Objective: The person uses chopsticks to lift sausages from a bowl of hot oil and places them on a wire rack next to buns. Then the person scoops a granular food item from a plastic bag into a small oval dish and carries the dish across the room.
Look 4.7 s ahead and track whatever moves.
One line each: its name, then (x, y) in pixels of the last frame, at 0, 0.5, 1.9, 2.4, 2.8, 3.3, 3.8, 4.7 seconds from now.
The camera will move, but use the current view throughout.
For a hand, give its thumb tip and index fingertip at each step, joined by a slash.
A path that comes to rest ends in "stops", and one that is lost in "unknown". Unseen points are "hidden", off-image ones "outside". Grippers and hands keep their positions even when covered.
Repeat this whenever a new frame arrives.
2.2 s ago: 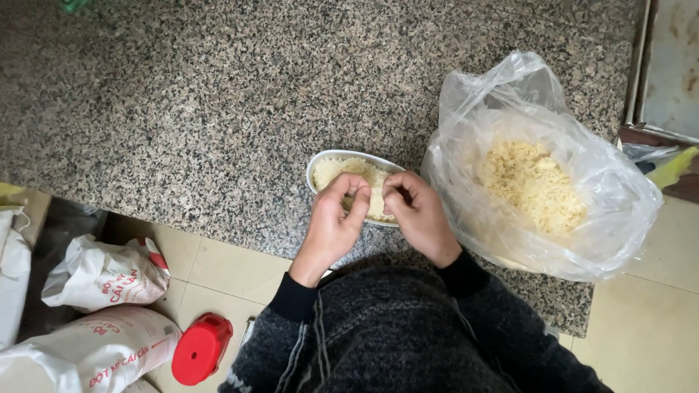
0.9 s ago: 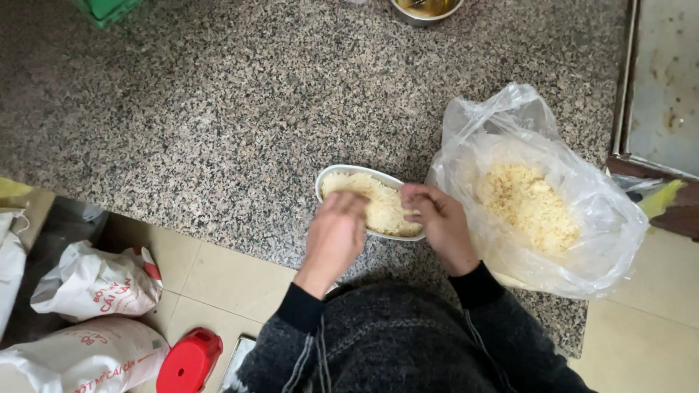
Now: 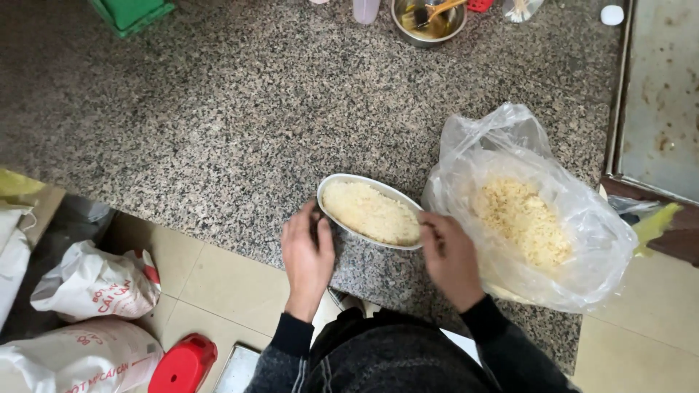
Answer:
oval metal dish of pale yellow shredded food: (372, 212) (375, 213) outside outside outside outside outside outside
left hand: (324, 223)/(317, 204) (356, 224)/(323, 212) outside outside outside outside outside outside
right hand: (420, 229)/(419, 217) (451, 240)/(443, 226) outside outside outside outside outside outside

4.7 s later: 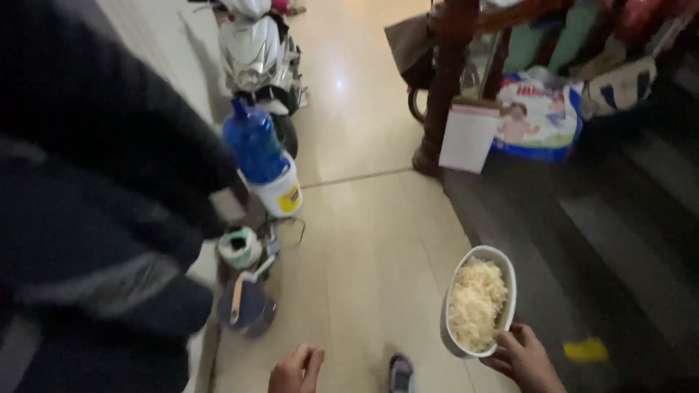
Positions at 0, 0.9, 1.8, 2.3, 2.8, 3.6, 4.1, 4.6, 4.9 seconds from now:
oval metal dish of pale yellow shredded food: (479, 301) (370, 53) outside outside outside outside outside outside outside
left hand: (320, 352)/(312, 367) (312, 122)/(311, 125) unknown
right hand: (497, 333)/(499, 329) (375, 57)/(378, 63) outside outside outside outside outside outside outside

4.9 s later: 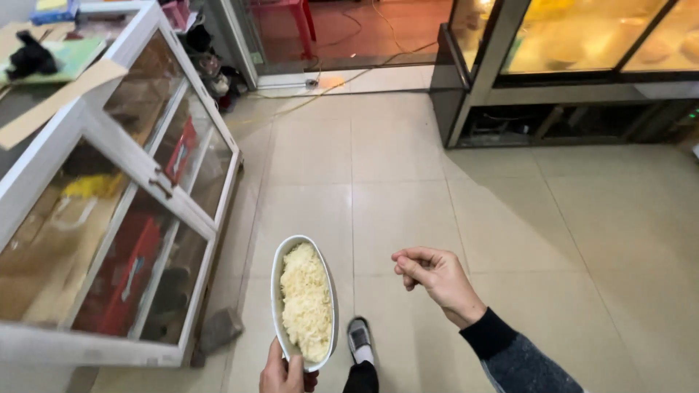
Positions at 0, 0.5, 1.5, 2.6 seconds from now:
oval metal dish of pale yellow shredded food: (305, 302) (340, 109) outside outside
left hand: (298, 357)/(298, 332) (329, 131)/(331, 130) outside outside
right hand: (400, 259)/(396, 261) (458, 111)/(453, 110) outside outside

